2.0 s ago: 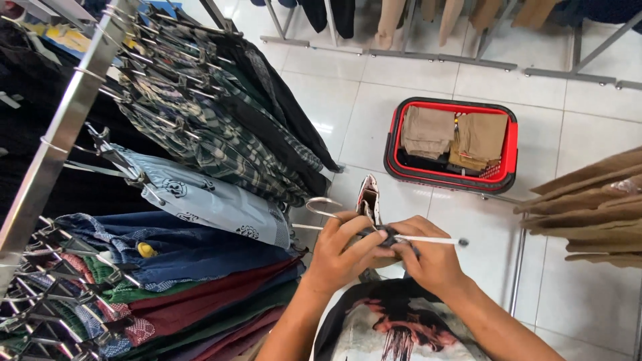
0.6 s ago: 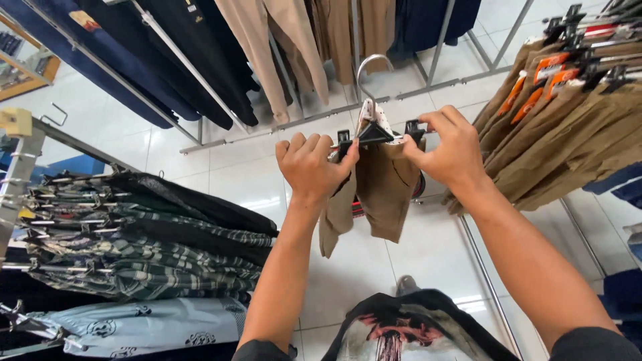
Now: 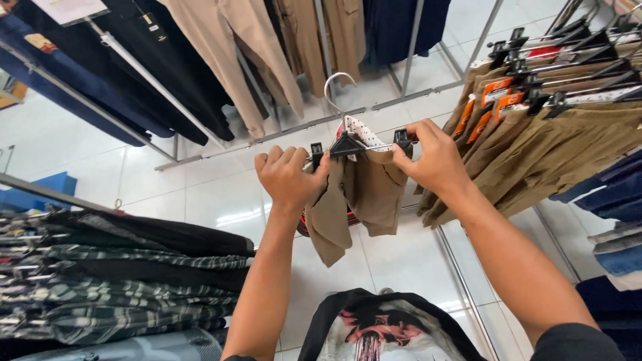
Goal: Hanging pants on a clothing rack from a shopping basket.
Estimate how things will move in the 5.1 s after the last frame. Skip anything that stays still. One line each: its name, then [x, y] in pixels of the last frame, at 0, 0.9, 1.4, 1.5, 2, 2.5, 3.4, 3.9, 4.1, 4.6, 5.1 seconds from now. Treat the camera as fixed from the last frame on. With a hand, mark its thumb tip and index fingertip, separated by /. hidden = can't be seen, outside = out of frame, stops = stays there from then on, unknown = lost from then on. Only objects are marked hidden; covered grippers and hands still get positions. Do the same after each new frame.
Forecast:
khaki pants: [357, 189] [346, 196] [354, 205] [353, 204] [367, 199] [377, 194] [349, 225] [354, 219] stops
black and metal clip hanger: [347, 145] [357, 162] [365, 173] [367, 172] [385, 170] [399, 166] [387, 190] [407, 171] [412, 165] stops
left hand: [326, 152]/[306, 166] [331, 166]/[313, 167] [337, 179]/[301, 158] [336, 177]/[304, 161] [331, 174]/[318, 167] [340, 186]/[329, 167] [340, 214]/[335, 200] [344, 206]/[342, 201] [346, 201]/[344, 198] stops
right hand: [394, 144]/[406, 132] [358, 173]/[364, 156] [365, 185]/[373, 176] [369, 183]/[376, 174] [388, 178]/[393, 170] [405, 169]/[410, 165] [348, 203]/[340, 188] [351, 196]/[349, 183] [355, 192]/[354, 180] [356, 195]/[353, 178] [353, 197]/[350, 181]

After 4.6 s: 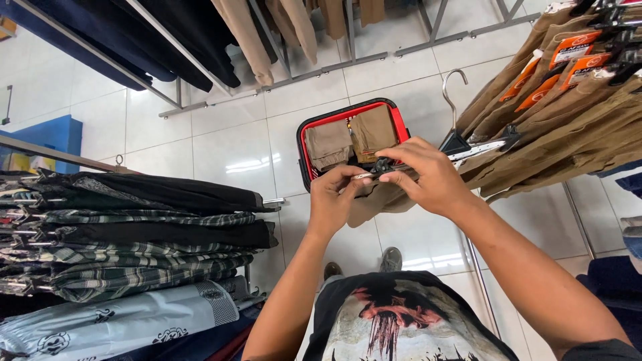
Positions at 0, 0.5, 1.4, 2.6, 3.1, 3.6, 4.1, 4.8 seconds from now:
khaki pants: [381, 199] [381, 204] [380, 191] [401, 217] [397, 210] [400, 214] [397, 212] [391, 210]
black and metal clip hanger: [451, 145] [450, 143] [379, 160] [333, 190] [325, 184] stops
left hand: [369, 179]/[365, 174] [365, 179]/[362, 176] [310, 179]/[306, 167] [382, 186]/[386, 172] [384, 186]/[383, 171] [397, 194]/[387, 171] [401, 193]/[392, 171] [403, 202]/[396, 171]
right hand: [382, 175]/[380, 156] [378, 178]/[377, 159] [464, 166]/[462, 154] [399, 185]/[402, 184] [399, 182]/[402, 181] [404, 181]/[406, 180] [407, 182]/[408, 180] [400, 195]/[401, 173]

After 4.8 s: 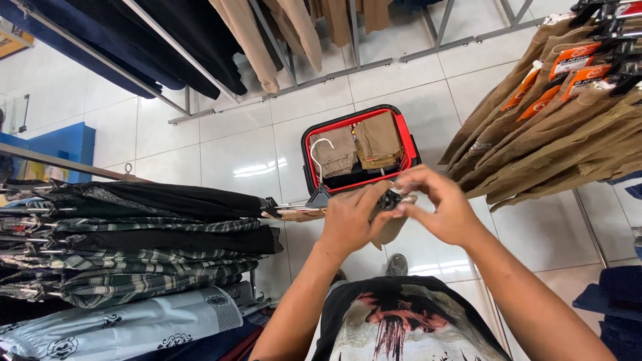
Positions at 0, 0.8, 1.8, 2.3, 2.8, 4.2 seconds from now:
khaki pants: [388, 223] [398, 222] [367, 208] [328, 194] [312, 221] [344, 250]
black and metal clip hanger: [321, 199] [351, 192] [364, 181] [344, 159] [330, 186] [377, 221]
left hand: [400, 214]/[392, 183] [356, 204]/[349, 191] [362, 188]/[359, 174] [279, 188]/[260, 161] [269, 205]/[264, 200] [328, 237]/[337, 221]
right hand: [398, 207]/[398, 185] [417, 200]/[417, 198] [378, 189]/[373, 182] [351, 164]/[352, 161] [352, 188]/[342, 178] [390, 229]/[387, 219]

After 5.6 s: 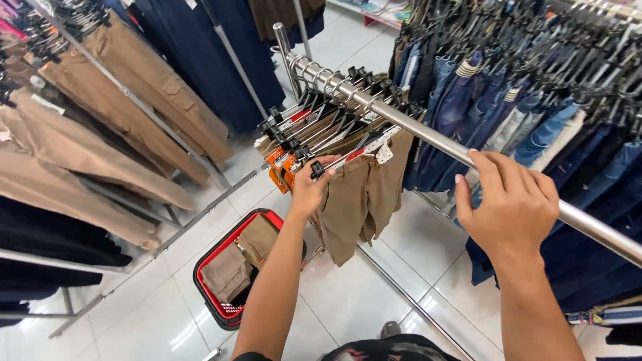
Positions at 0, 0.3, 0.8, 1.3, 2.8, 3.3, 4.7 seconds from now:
khaki pants: [363, 196] [364, 184] [367, 190] [359, 205] [354, 208] [354, 221] [355, 226]
left hand: [335, 168]/[336, 158] [334, 164]/[332, 156] [341, 215]/[333, 231] [341, 239]/[336, 245] [314, 225]/[322, 237] [330, 256]/[337, 260] [338, 284]/[345, 290]
right hand: [467, 170]/[472, 153] [462, 169]/[471, 151] [435, 219]/[431, 213] [369, 207]/[370, 209] [389, 220]/[383, 229] [382, 248]/[379, 251] [391, 270]/[386, 283]

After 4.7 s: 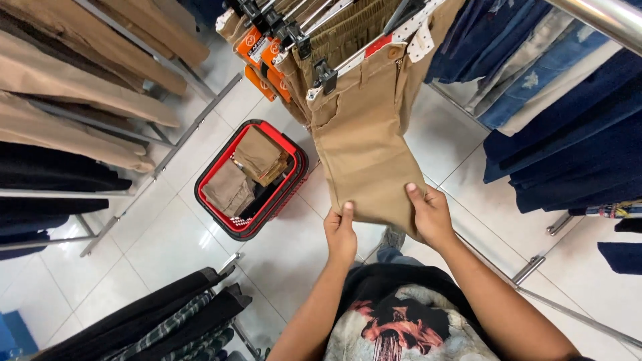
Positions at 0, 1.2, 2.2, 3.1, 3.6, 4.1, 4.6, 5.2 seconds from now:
khaki pants: [366, 135] [359, 157] [364, 169] [357, 177] [354, 174] [352, 178] [344, 180] [345, 176]
left hand: [349, 203]/[356, 208] [349, 249]/[348, 235] [322, 220]/[338, 219] [329, 247]/[340, 262] [332, 251]/[333, 233] [336, 262]/[345, 271] [329, 256]/[335, 270] [330, 262]/[333, 256]
right hand: [410, 184]/[404, 198] [378, 247]/[380, 234] [401, 246]/[382, 236] [382, 253]/[385, 276] [364, 298]/[365, 279] [377, 263]/[372, 283] [379, 255]/[376, 274] [368, 270]/[362, 278]

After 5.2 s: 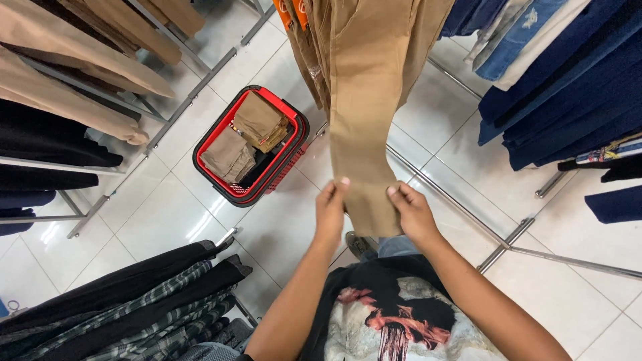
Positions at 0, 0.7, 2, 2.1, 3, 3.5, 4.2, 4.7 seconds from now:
khaki pants: [366, 90] [370, 93] [395, 96] [390, 98] [378, 111] [391, 129] [388, 145] [385, 119]
left hand: [351, 178]/[352, 177] [352, 179]/[363, 189] [387, 221]/[374, 190] [383, 215]/[371, 190] [357, 239]/[363, 242] [359, 226]/[367, 234] [383, 253]/[395, 264] [349, 261]/[350, 267]
right hand: [388, 186]/[381, 194] [403, 175]/[395, 191] [426, 174]/[410, 181] [421, 175]/[406, 182] [393, 217]/[390, 217] [403, 225]/[398, 241] [422, 248]/[412, 260] [429, 224]/[424, 225]

